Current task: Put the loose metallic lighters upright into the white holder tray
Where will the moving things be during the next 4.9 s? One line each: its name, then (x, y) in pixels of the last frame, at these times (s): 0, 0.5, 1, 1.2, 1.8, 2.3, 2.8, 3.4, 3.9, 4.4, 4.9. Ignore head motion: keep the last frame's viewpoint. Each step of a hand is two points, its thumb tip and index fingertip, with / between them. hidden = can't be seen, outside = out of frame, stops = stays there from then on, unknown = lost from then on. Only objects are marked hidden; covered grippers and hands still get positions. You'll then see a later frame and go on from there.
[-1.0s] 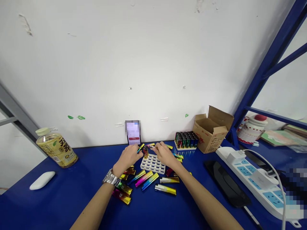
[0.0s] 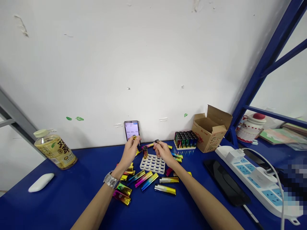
blue and gold lighter: (136, 140) (141, 138) (135, 141) (132, 145) (133, 145) (144, 159) (144, 156) (145, 157) (144, 161) (144, 159) (143, 157)
red and gold lighter: (157, 146) (157, 149) (157, 147) (157, 147) (157, 148) (157, 147) (156, 148) (152, 151) (147, 152) (147, 152) hidden
left hand: (140, 136)/(140, 139) (145, 140)/(140, 138) (135, 135)/(139, 140) (133, 135)/(135, 148) (135, 135)/(136, 145) (147, 154)/(145, 156) (140, 151)/(140, 154) (148, 146)/(149, 143) (148, 151)/(141, 157) (147, 147)/(141, 147) (131, 131)/(131, 136)
right hand: (153, 142)/(156, 149) (157, 145)/(164, 152) (155, 144)/(164, 152) (154, 144)/(163, 153) (154, 144)/(163, 154) (154, 144)/(162, 152) (151, 147)/(161, 152) (155, 154)/(150, 150) (156, 156)/(154, 144) (155, 156)/(153, 146) (148, 174)/(150, 159)

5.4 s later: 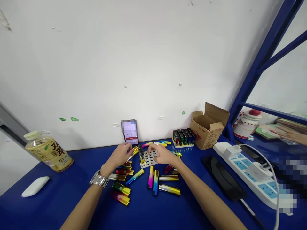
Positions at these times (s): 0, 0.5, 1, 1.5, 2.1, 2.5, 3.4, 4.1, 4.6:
silver and gold lighter: (133, 154) (134, 155) (134, 154) (130, 141) (125, 139) (127, 146) (136, 152) (141, 157) (140, 160)
red and gold lighter: hidden (157, 148) (156, 144) (160, 148) (160, 148) (159, 149) (159, 149) (157, 147) (148, 150)
left hand: (134, 149)/(132, 152) (130, 155)/(132, 156) (133, 157)/(134, 156) (134, 139)/(129, 141) (130, 141)/(130, 137) (132, 139)/(126, 150) (141, 153)/(133, 158) (142, 157)/(135, 162) (142, 157)/(138, 164)
right hand: (157, 158)/(149, 153) (157, 149)/(158, 149) (152, 144)/(155, 147) (155, 147)/(163, 152) (153, 148)/(162, 153) (151, 147)/(161, 153) (151, 147)/(161, 153) (151, 145)/(154, 151) (147, 149)/(146, 151)

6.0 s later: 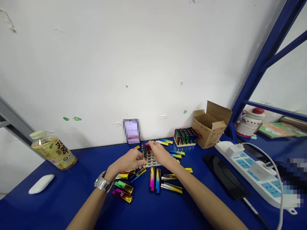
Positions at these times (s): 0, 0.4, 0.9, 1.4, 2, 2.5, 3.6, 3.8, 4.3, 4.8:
blue and gold lighter: (138, 174) (139, 174) (141, 171) (141, 147) (137, 140) (135, 144) (135, 144) (135, 144) (137, 140) (147, 146)
silver and gold lighter: (162, 143) (160, 142) (159, 146) (159, 148) (160, 142) (161, 148) (161, 148) (160, 148) (159, 145) (157, 150)
left hand: (150, 161)/(141, 167) (140, 176)/(136, 172) (144, 169)/(135, 166) (143, 141)/(139, 145) (144, 141)/(143, 142) (141, 136)/(134, 152) (142, 140)/(135, 150) (141, 140)/(134, 151) (141, 136)/(140, 144) (150, 144)/(149, 141)
right hand: (156, 153)/(147, 147) (161, 144)/(158, 139) (160, 146)/(161, 144) (156, 146)/(159, 148) (157, 137)/(158, 144) (159, 137)/(162, 153) (160, 138)/(160, 151) (159, 143)/(161, 149) (159, 138)/(156, 145) (159, 143)/(161, 150)

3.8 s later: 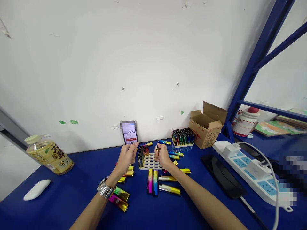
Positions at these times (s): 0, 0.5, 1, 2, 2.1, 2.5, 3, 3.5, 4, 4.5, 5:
blue and gold lighter: (132, 146) (134, 143) (144, 148) (144, 152) (143, 152) (144, 153) (143, 155) hidden hidden hidden hidden
silver and gold lighter: (158, 150) (156, 147) (154, 152) (150, 156) (150, 157) (149, 157) (148, 156) hidden hidden hidden hidden
red and gold lighter: (123, 162) (123, 162) (123, 162) (123, 162) (123, 162) (123, 162) (123, 162) (123, 162) (123, 157) (112, 139) (98, 144)
blue and gold lighter: (165, 142) (165, 142) (165, 142) (165, 142) (165, 142) (165, 142) (165, 142) (164, 142) (160, 138) (155, 143) (154, 151)
left hand: (138, 142)/(132, 154) (138, 138)/(137, 146) (148, 146)/(147, 143) (146, 148)/(148, 146) (145, 147)/(148, 147) (144, 146)/(147, 147) (139, 148)/(145, 148) (123, 162)/(129, 161) (131, 154)/(133, 154) (135, 137)/(134, 139) (137, 138)/(132, 151)
right hand: (157, 144)/(159, 151) (156, 140)/(153, 147) (156, 144)/(159, 151) (152, 156)/(148, 156) (151, 157)/(148, 157) (151, 156)/(151, 157) (152, 152)/(147, 149) (160, 146)/(161, 142) (158, 138)/(157, 135) (152, 141)/(153, 146) (150, 147)/(159, 157)

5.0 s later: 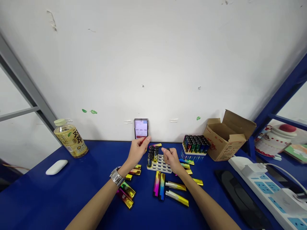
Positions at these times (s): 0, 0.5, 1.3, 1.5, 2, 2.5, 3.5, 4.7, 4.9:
red and gold lighter: (143, 142) (146, 143) (154, 141) (161, 151) (161, 159) (160, 161) hidden hidden hidden
blue and gold lighter: (167, 153) (168, 153) (169, 152) (169, 152) (168, 153) (168, 167) (159, 160) hidden hidden
blue and gold lighter: (136, 167) (136, 167) (136, 167) hidden hidden hidden (138, 163) (142, 135) (145, 136)
magenta and gold lighter: (156, 146) (156, 146) (156, 146) (156, 146) (156, 146) (156, 146) (156, 146) (157, 143) (164, 141)
left hand: (150, 137)/(144, 148) (150, 140)/(142, 150) (154, 139)/(156, 145) (159, 146)/(161, 147) (158, 157)/(159, 156) (155, 151)/(157, 154) (130, 165)/(134, 163) (145, 136)/(145, 136) (149, 135)/(147, 139)
right hand: (162, 148)/(169, 160) (168, 144)/(164, 156) (170, 143)/(166, 155) (172, 142)/(166, 153) (170, 142)/(164, 153) (161, 154)/(170, 161) (157, 161)/(168, 161) (161, 146)/(159, 145) (163, 143)/(162, 142)

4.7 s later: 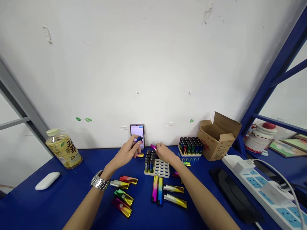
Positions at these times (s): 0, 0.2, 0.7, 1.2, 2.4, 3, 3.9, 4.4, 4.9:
blue and gold lighter: (138, 141) (141, 142) (142, 147) (146, 145) (159, 154) hidden hidden hidden hidden
magenta and gold lighter: (154, 148) (161, 145) (165, 150) (167, 152) (169, 146) (160, 159) (158, 158) stops
magenta and gold lighter: (139, 155) (139, 155) hidden hidden hidden (141, 154) (149, 139) (149, 143) (146, 144)
blue and gold lighter: (184, 164) (184, 164) (184, 164) (184, 164) (184, 164) (184, 164) (178, 166) (180, 165) (174, 158)
left hand: (142, 142)/(142, 141) (145, 141)/(143, 144) (148, 145)/(142, 153) (150, 143)/(149, 150) (162, 151)/(162, 153) (136, 155)/(138, 156) (147, 134)/(145, 134) (149, 137)/(147, 145) (147, 140)/(144, 147)
right hand: (158, 150)/(156, 150) (160, 147)/(159, 147) (161, 148)/(162, 153) (164, 148)/(168, 157) (171, 141)/(165, 143) (160, 156)/(163, 153) (179, 166)/(175, 159) (177, 167)/(172, 160) (174, 164)/(170, 162)

